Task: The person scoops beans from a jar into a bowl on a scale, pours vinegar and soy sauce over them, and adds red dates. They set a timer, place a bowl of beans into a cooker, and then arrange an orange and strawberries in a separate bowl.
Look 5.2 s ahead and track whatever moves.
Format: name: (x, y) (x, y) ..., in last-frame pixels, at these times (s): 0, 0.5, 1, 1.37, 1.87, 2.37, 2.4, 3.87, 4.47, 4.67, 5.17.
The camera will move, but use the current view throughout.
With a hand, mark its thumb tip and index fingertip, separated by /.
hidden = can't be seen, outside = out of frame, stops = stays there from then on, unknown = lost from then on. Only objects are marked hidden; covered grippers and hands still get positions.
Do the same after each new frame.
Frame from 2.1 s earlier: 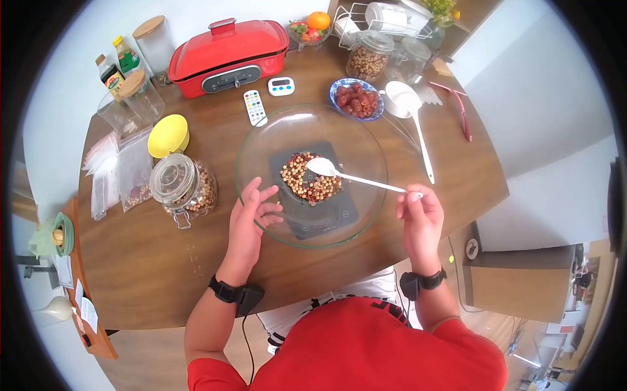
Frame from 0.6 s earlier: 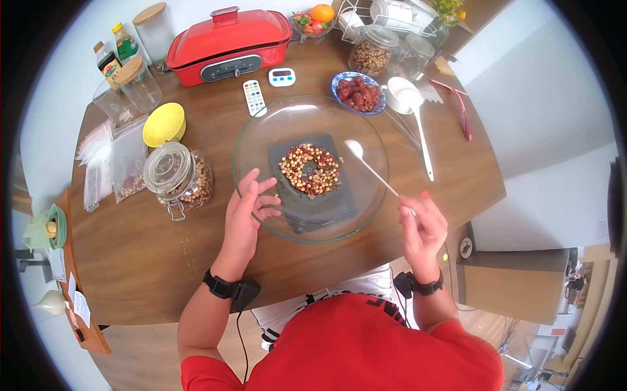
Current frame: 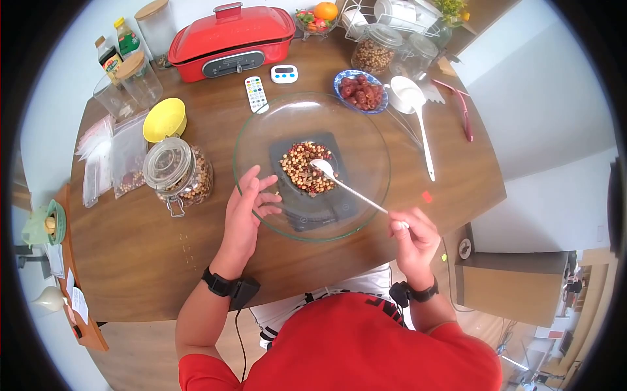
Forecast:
white long-handled spoon: (354, 192) (370, 179) (341, 178) (353, 174) (334, 173) (341, 161) (341, 161) (328, 190) (371, 211) (360, 220) (337, 186)
right hand: (394, 220)/(391, 213) (397, 211)/(396, 202) (378, 204)/(375, 197) (388, 206)/(386, 197) (373, 195)/(370, 187) (375, 188)/(371, 177) (374, 189)/(370, 177) (369, 215)/(361, 206) (415, 230)/(415, 225) (401, 234)/(401, 229) (373, 207)/(372, 198)

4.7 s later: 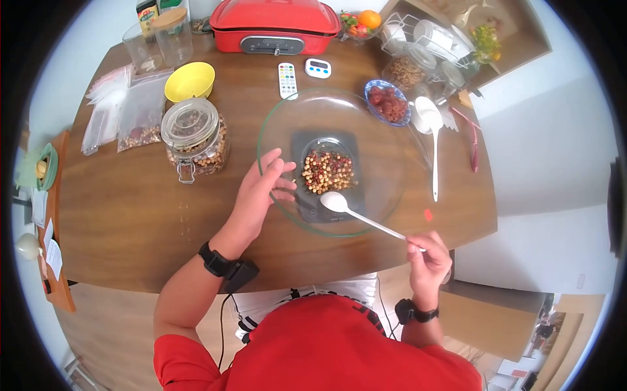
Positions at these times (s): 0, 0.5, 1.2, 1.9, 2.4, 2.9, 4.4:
white long-handled spoon: (371, 223) (358, 186) (371, 206) (390, 181) (356, 174) (367, 202) (367, 185)
right hand: (408, 243)/(410, 239) (387, 212)/(388, 203) (406, 229)/(406, 223) (414, 212)/(416, 206) (388, 199)/(388, 190) (399, 228)/(400, 220) (400, 216)/(397, 206)

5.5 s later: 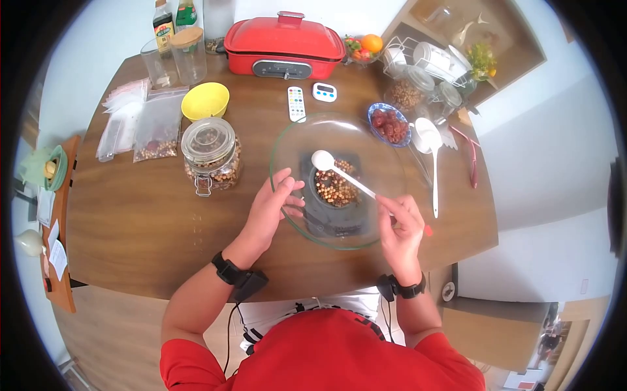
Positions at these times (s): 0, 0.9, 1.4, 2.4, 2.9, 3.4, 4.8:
white long-handled spoon: (354, 182) (406, 204) (374, 201) (373, 213) (389, 211) (367, 201) (381, 192)
right hand: (383, 206)/(381, 196) (423, 230)/(422, 223) (396, 226)/(393, 217) (402, 236)/(396, 227) (406, 238)/(404, 229) (392, 231)/(388, 221) (405, 222)/(402, 214)

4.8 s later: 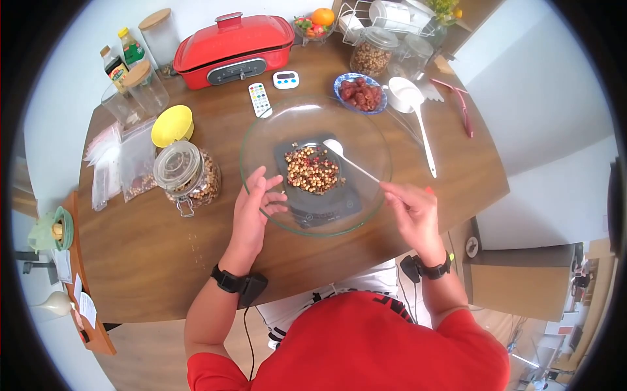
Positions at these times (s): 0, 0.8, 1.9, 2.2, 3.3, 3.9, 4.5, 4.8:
white long-handled spoon: (357, 167) (361, 194) (335, 184) (355, 187) (353, 176) (354, 185) stops
left hand: (258, 180)/(265, 169) (258, 180)/(264, 168) (259, 179)/(265, 169) (258, 179)/(264, 169) (260, 179)/(265, 168) (253, 179)/(260, 169) (217, 220)/(231, 211) (188, 234)/(197, 237)
right hand: (390, 193)/(384, 185) (399, 205)/(390, 202) (370, 208)/(359, 198) (390, 213)/(380, 202) (389, 202)/(383, 193) (392, 203)/(386, 194) (431, 157)/(427, 155) (394, 45)/(408, 29)

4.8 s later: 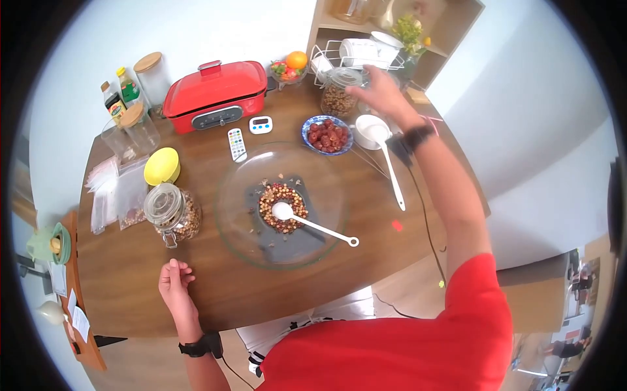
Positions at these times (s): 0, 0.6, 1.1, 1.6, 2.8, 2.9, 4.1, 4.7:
glass clip-top jar of light mixed beans: (172, 213) (172, 212) (171, 212) (149, 242) (115, 258) stops
glass clip-top jar of brown beans: (341, 93) (341, 94) (337, 83) (244, 75) (138, 265) (138, 264) (152, 252) (147, 258)
left hand: (173, 262)/(181, 266) (188, 227)/(139, 210) (189, 223)/(135, 207) (166, 255)/(119, 242) (129, 273)/(91, 266) (129, 271)/(90, 265) (132, 261)/(152, 280) (130, 262)/(133, 274)
right hand: (351, 87)/(367, 68) (337, 90)/(343, 64) (338, 81)/(344, 51) (256, 63)/(257, 17) (149, 267)/(112, 241) (150, 266)/(112, 240) (153, 267)/(122, 235) (149, 262)/(117, 232)

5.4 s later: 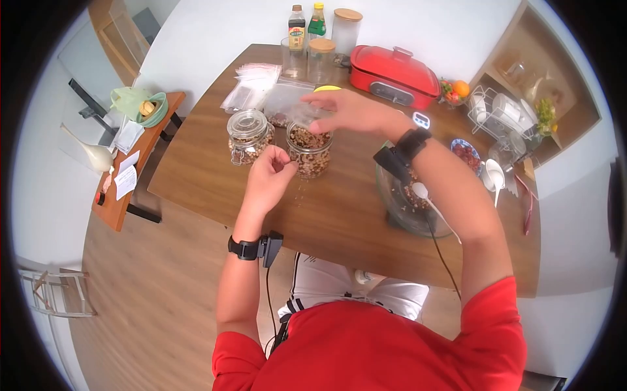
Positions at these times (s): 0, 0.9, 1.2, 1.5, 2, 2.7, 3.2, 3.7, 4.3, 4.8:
white long-handled spoon: (437, 211) (437, 211) (437, 211) (437, 211) (438, 212) (456, 168) (381, 137) (382, 158) (380, 142) (383, 135)
glass clip-top jar of brown beans: (309, 150) (311, 142) (316, 142) (326, 140) (347, 139) (347, 137) (348, 138) stops
left hand: (296, 164)/(286, 165) (326, 158)/(295, 122) (330, 155)/(304, 123) (337, 155)/(313, 121) (355, 160)/(344, 118) (354, 161)/(340, 120) (355, 161)/(340, 119) stops
right hand: (312, 128)/(304, 99) (347, 93)/(338, 103) (398, 146)/(396, 134) (461, 227)/(468, 207) (458, 242)/(459, 230) (499, 176)/(492, 171) (410, 145)/(402, 135) (409, 177)/(400, 165) (403, 153)/(395, 146) (412, 127)/(403, 126)

